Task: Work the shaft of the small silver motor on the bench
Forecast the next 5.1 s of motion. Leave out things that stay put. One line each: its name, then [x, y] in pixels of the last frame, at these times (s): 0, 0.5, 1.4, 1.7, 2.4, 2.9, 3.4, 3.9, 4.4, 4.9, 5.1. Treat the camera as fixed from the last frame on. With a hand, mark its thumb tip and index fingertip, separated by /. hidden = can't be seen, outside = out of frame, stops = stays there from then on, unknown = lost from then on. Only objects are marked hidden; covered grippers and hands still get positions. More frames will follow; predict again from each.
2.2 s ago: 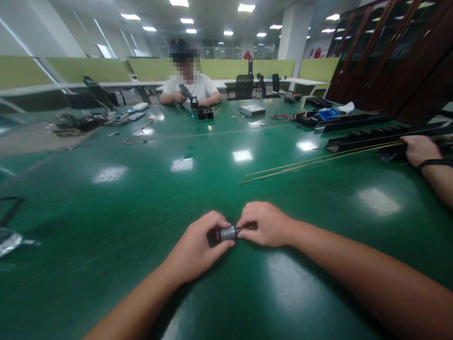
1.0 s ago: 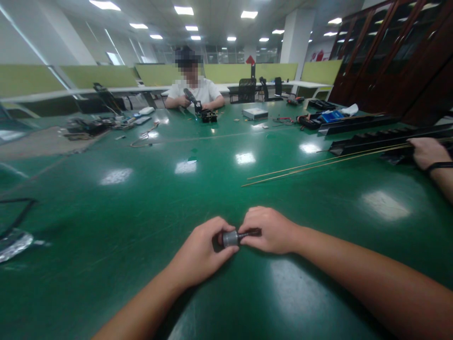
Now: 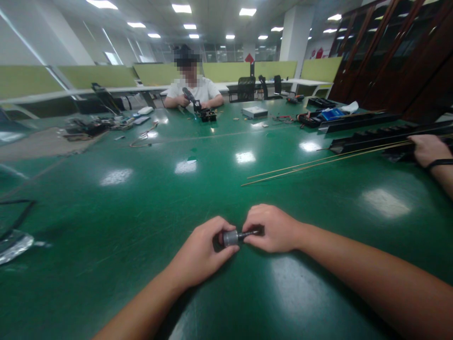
right hand: [248, 241]/[246, 236] [265, 234]/[264, 230] [265, 236]/[265, 232] [258, 231]/[257, 229] [242, 238]/[240, 234] [243, 239]/[241, 236] [247, 239]/[245, 235] [255, 237]/[255, 234] [265, 229]/[265, 226] [260, 234]/[260, 230] [244, 240]/[243, 237]

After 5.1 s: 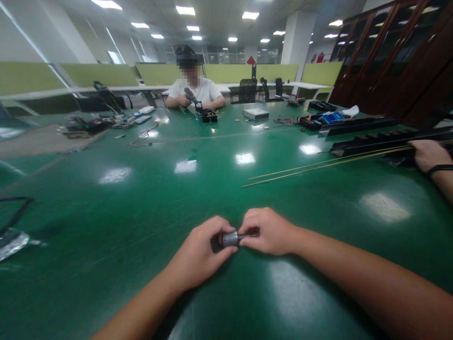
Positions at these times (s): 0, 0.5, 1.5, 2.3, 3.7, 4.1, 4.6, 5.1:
right hand: [244, 243]/[242, 239] [243, 243]/[240, 236] [266, 234]/[264, 232] [267, 237]/[266, 234] [243, 247]/[239, 243] [244, 247]/[241, 243] [253, 244]/[252, 240] [259, 240]/[258, 239]

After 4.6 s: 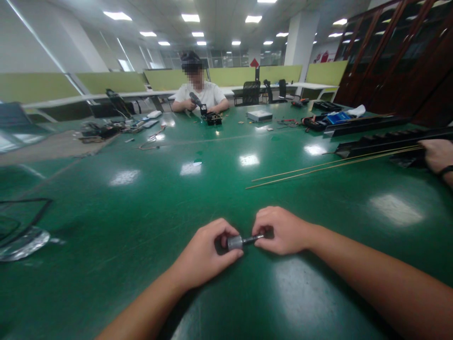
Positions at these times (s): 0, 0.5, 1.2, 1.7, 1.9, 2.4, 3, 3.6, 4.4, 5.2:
left hand: [238, 252]/[237, 243] [238, 253]/[237, 244] [239, 252]/[237, 242] [240, 246]/[240, 239] [241, 246]/[241, 238] [241, 247]/[241, 240] [237, 242]/[238, 236] [235, 242]/[236, 235] [236, 242]/[235, 234] [241, 243]/[239, 235]
right hand: [258, 245]/[257, 241] [264, 241]/[263, 240] [271, 238]/[270, 236] [247, 244]/[245, 241] [249, 245]/[245, 240] [253, 244]/[249, 241] [253, 239]/[252, 235] [258, 234]/[256, 233] [268, 229]/[266, 226] [245, 241]/[243, 237]

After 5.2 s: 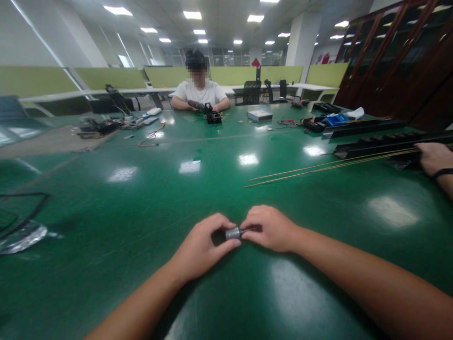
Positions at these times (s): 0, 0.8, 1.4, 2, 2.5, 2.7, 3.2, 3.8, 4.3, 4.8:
right hand: [242, 237]/[240, 234] [246, 241]/[242, 234] [246, 239]/[242, 235] [247, 239]/[244, 234] [250, 239]/[248, 234] [253, 238]/[251, 234] [258, 235]/[257, 233] [269, 230]/[268, 228] [254, 238]/[255, 235] [245, 238]/[243, 235]

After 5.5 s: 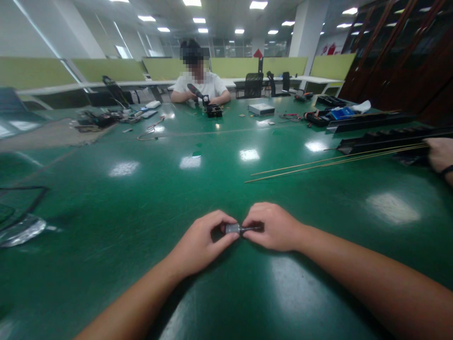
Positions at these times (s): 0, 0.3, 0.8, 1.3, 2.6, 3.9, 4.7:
right hand: [246, 235]/[244, 232] [246, 235]/[245, 232] [246, 235]/[245, 232] [255, 234]/[253, 230] [267, 225]/[265, 223] [242, 234]/[240, 230] [245, 234]/[244, 230]

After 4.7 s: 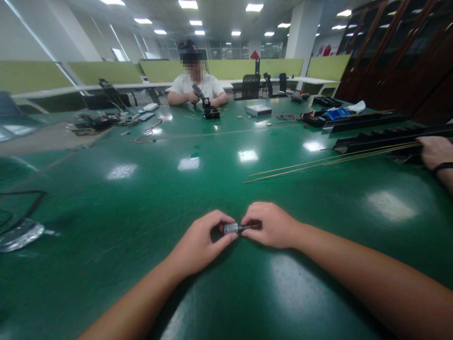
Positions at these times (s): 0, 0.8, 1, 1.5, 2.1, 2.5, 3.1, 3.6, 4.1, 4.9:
right hand: [244, 234]/[243, 230] [251, 233]/[250, 230] [253, 232]/[252, 229] [259, 231]/[259, 229] [264, 226]/[263, 225] [266, 226]/[266, 223] [242, 234]/[240, 231] [243, 234]/[242, 231] [245, 235]/[245, 231] [253, 234]/[252, 231]

